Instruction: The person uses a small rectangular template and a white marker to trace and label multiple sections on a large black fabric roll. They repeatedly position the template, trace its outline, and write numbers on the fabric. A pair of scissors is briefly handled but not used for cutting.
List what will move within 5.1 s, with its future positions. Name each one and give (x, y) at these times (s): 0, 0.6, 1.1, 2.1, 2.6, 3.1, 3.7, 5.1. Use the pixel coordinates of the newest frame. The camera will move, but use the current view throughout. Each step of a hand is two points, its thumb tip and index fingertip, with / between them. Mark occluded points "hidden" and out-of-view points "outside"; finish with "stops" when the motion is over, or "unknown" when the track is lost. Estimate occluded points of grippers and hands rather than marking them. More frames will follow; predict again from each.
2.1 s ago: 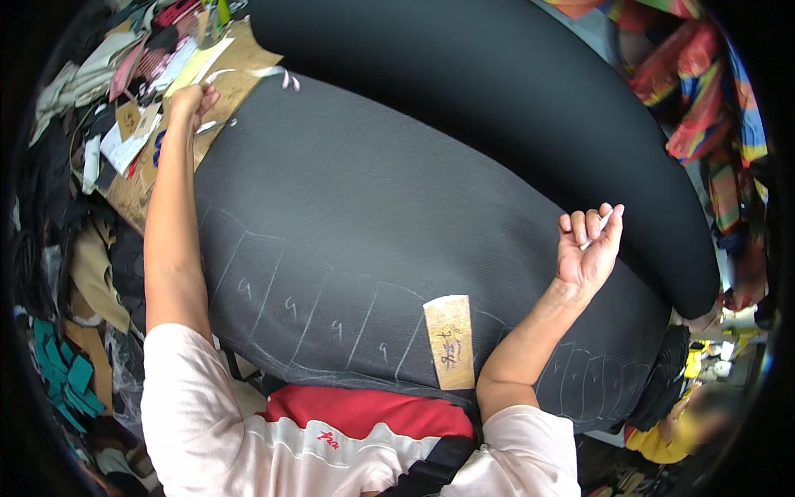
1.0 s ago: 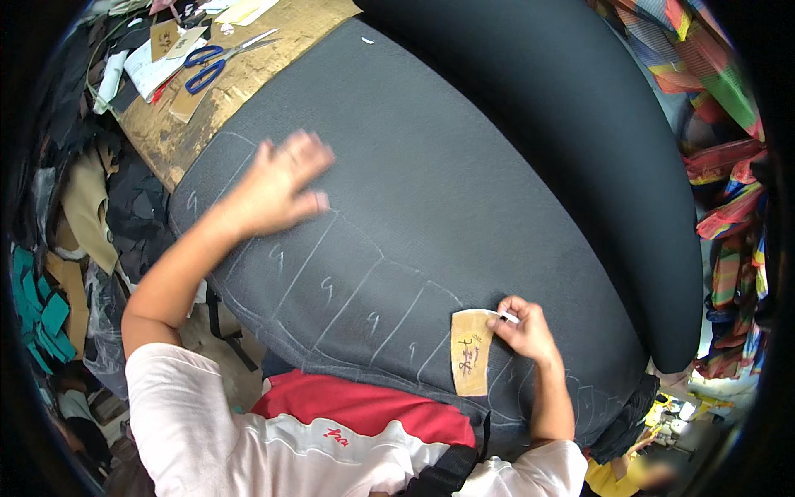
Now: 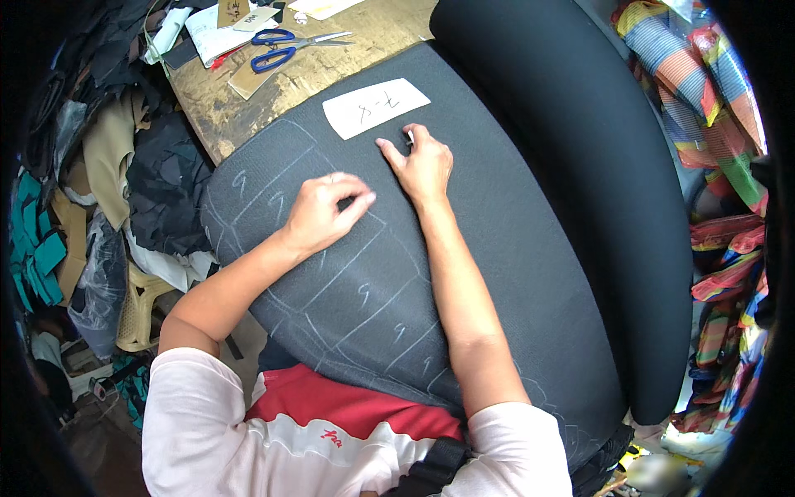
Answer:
rectangular cardboard template: (375, 107) (359, 105) (354, 103) (351, 107) (351, 103) (356, 105) (353, 109) (379, 134)
white marking pencil: (411, 137) (470, 136) (437, 106) hidden hidden hidden (450, 141) (432, 128)
left hand: (370, 199)/(368, 191) (424, 138)/(389, 107) (421, 138)/(384, 105) (420, 142)/(391, 107) (408, 139)/(379, 107) (368, 69)/(366, 87) (349, 103)/(336, 90) (368, 151)/(380, 117)
right hand: (385, 141)/(404, 128) (469, 131)/(476, 116) (431, 110)/(432, 104) (336, 89)/(339, 87) (400, 75)/(405, 76) (367, 110)/(372, 108) (437, 134)/(439, 127) (423, 126)/(428, 115)

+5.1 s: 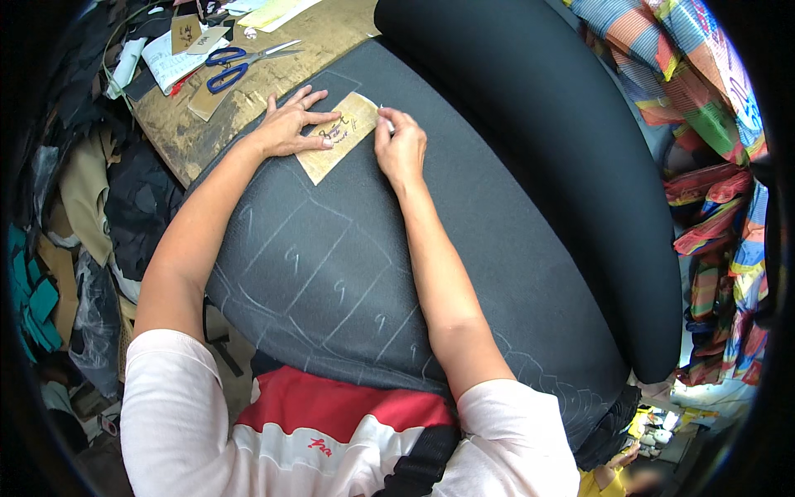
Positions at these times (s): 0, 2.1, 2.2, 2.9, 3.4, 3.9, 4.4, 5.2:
rectangular cardboard template: (337, 135) (387, 140) (386, 148) (361, 168) (363, 166) (367, 165) (369, 162) (395, 199)
white marking pencil: (388, 122) (462, 144) (458, 143) (415, 136) (399, 123) hidden hidden (441, 176)
left hand: (329, 153)/(337, 118) (368, 131)/(374, 120) (368, 138)/(378, 130) (343, 187)/(362, 138) (353, 185)/(371, 139) (352, 183)/(372, 135) (354, 176)/(373, 133) (377, 211)/(393, 180)
right hand: (378, 122)/(382, 110) (454, 149)/(456, 136) (444, 152)/(448, 137) (386, 164)/(413, 134) (404, 124)/(401, 121) (417, 152)/(420, 153) (344, 208)/(350, 206) (414, 213)/(436, 180)

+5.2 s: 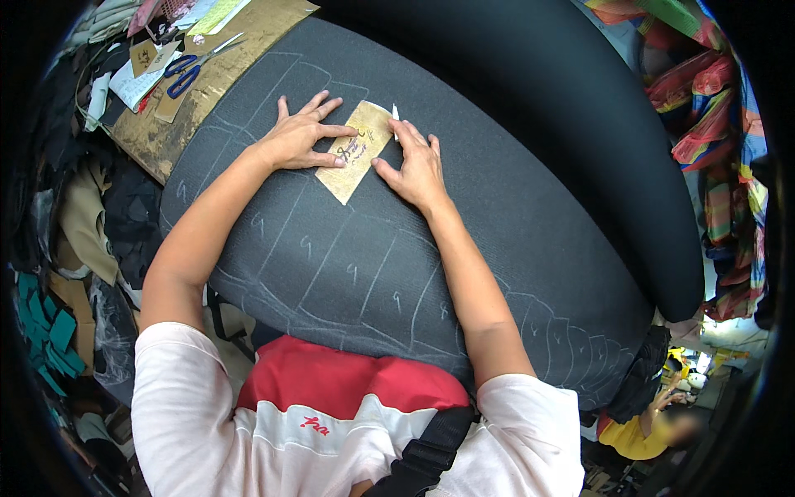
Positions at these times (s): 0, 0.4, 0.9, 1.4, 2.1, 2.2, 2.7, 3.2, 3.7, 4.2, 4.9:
rectangular cardboard template: (355, 150) (359, 144) (360, 143) (360, 142) (362, 139) (364, 136) (402, 174) (390, 168) stops
white marking pencil: (396, 118) (391, 96) (385, 91) (384, 125) (382, 188) (418, 166) (435, 154) (423, 123) hidden hidden (463, 187)
left hand: (340, 166)/(351, 134) (348, 162)/(356, 128) (346, 162)/(356, 129) (344, 160)/(356, 126) (349, 141)/(346, 115) (358, 138)/(348, 122) (376, 164)/(385, 143) (366, 202)/(388, 149) (368, 199)/(388, 146) (367, 193)/(390, 144) (388, 165)/(387, 138)
right hand: (376, 160)/(393, 123) (391, 94)/(392, 91) (389, 92)/(386, 91) (394, 131)/(396, 131) (390, 189)/(381, 184) (429, 170)/(419, 163) (398, 194)/(427, 159) (426, 124)/(424, 118) (437, 147)/(438, 149) (394, 212)/(397, 211) (473, 198)/(465, 185)

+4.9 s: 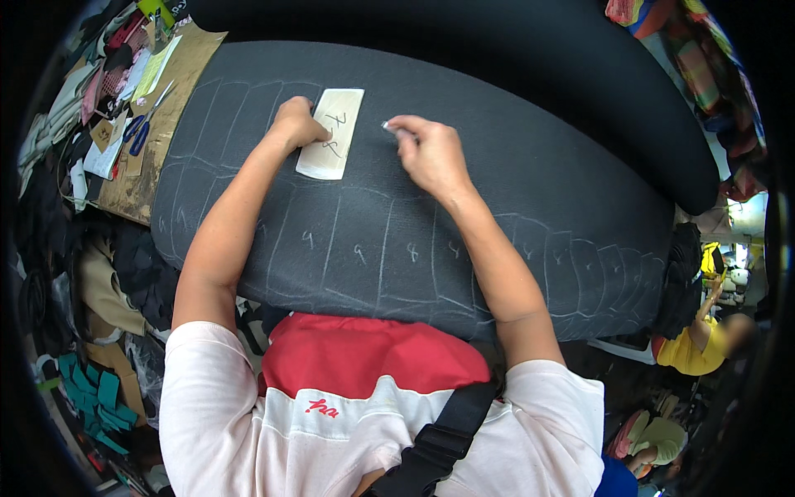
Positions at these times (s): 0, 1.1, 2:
rectangular cardboard template: (330, 133) (375, 141) (376, 135)
white marking pencil: (390, 127) (375, 91) (360, 180)
left hand: (325, 137)/(319, 113) (364, 182)/(367, 125) (361, 180)/(366, 121)
right hand: (403, 133)/(393, 124) (380, 90)/(377, 84) (367, 186)/(371, 185)

